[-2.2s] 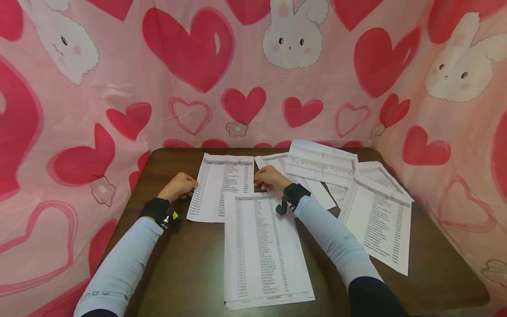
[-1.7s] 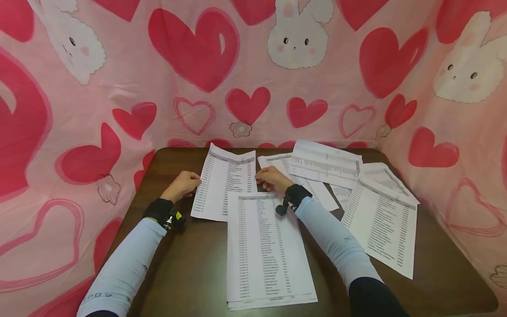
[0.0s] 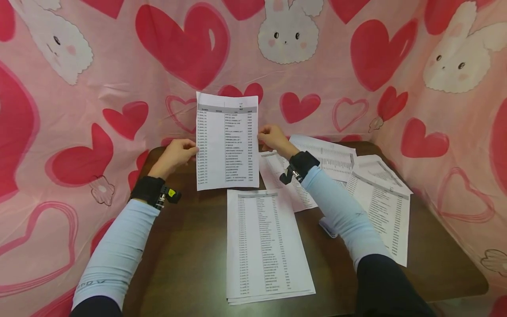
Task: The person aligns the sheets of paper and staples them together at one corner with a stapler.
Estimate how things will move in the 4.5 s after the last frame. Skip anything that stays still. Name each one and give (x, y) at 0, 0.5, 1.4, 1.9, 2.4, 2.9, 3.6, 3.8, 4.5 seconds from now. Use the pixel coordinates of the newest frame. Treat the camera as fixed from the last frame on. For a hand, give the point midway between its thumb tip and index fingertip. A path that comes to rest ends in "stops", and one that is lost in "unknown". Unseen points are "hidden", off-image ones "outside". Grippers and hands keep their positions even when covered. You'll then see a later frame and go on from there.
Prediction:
printed paper sheet: (227, 142) (232, 144) (249, 167) (249, 184) (250, 201) (253, 215) (256, 225) (255, 229) (256, 233)
left hand: (193, 148) (197, 149) (211, 170) (213, 189) (213, 205) (216, 218) (217, 230) (217, 232) (218, 237)
right hand: (254, 135) (263, 137) (279, 157) (281, 173) (282, 187) (282, 198) (286, 211) (286, 215) (290, 222)

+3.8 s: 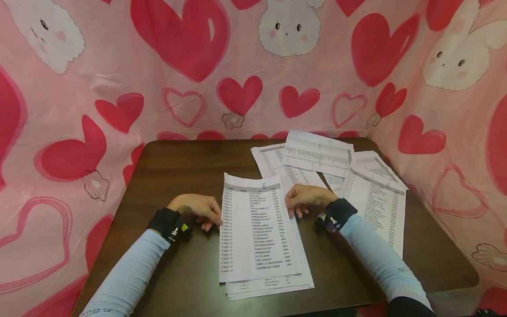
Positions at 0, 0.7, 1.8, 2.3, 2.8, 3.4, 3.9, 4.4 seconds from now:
printed paper sheet: (257, 226) (256, 230) (252, 240) stops
left hand: (215, 228) (217, 234) (219, 225) (229, 205) (237, 186) (268, 179) (296, 182) (316, 185)
right hand: (285, 211) (289, 218) (286, 201) (288, 190) (295, 179) (322, 170) (343, 170) (361, 173)

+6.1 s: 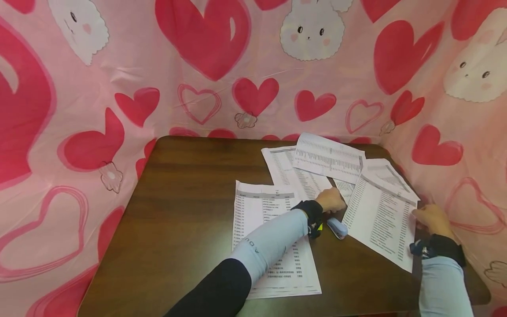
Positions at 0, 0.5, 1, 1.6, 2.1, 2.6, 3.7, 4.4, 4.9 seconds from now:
printed paper sheet: (381, 217) (381, 218) (379, 216) (379, 209) (383, 204) (376, 195) (364, 184) (346, 178) (335, 177)
left hand: (337, 209) (340, 213) (338, 214) (341, 212) (344, 206) (338, 199) (319, 190) (300, 186) (285, 187)
right hand: (415, 216) (416, 219) (414, 219) (417, 208) (417, 197) (409, 185) (394, 167) (375, 158) (359, 156)

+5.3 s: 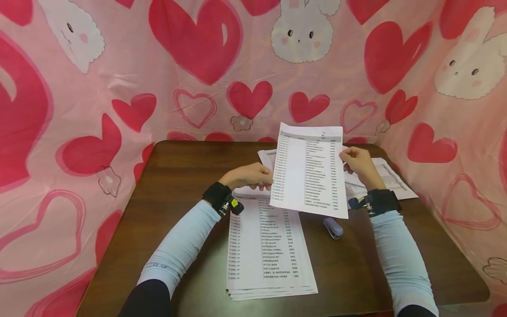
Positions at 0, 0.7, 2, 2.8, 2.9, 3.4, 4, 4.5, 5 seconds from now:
printed paper sheet: (310, 170) (288, 172) (266, 187) (262, 199) (263, 200) (264, 206) (265, 214) (264, 221) (264, 221)
left hand: (267, 185) (247, 190) (228, 209) (222, 222) (223, 222) (224, 226) (224, 196) (227, 191) (227, 186)
right hand: (339, 153) (316, 156) (292, 171) (286, 179) (286, 181) (286, 185) (287, 191) (287, 200) (293, 194)

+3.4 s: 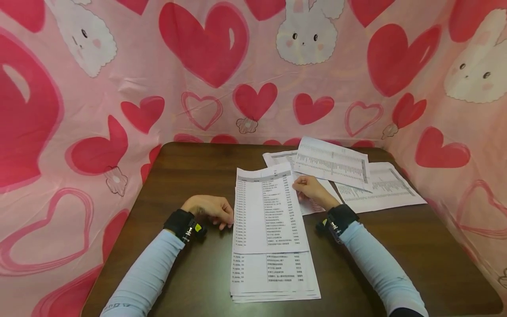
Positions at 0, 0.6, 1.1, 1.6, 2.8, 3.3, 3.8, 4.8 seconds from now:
printed paper sheet: (268, 209) (269, 216) (268, 223) stops
printed paper sheet: (333, 163) (333, 163) (333, 163) (333, 163) (333, 163) (333, 163) (333, 163) (319, 157)
left hand: (227, 227) (228, 198) (231, 193) (232, 188) (274, 169) (284, 169) stops
right hand: (291, 187) (291, 194) (292, 202) (297, 197) (358, 174) (369, 174) (369, 176) (370, 181)

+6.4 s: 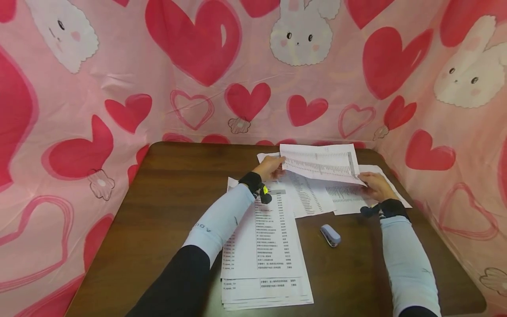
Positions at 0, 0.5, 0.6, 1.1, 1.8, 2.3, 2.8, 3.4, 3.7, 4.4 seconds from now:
printed paper sheet: (320, 162) (317, 162) (315, 161) (307, 161) (294, 163) (288, 166) (283, 172) (282, 181) (280, 186) (278, 200)
left hand: (283, 161) (280, 169) (280, 170) (276, 177) (269, 192) (266, 201) (267, 215) (277, 234) (282, 242) (290, 262)
right hand: (356, 174) (355, 169) (355, 168) (345, 161) (332, 150) (321, 145) (314, 145) (303, 147) (299, 149) (288, 160)

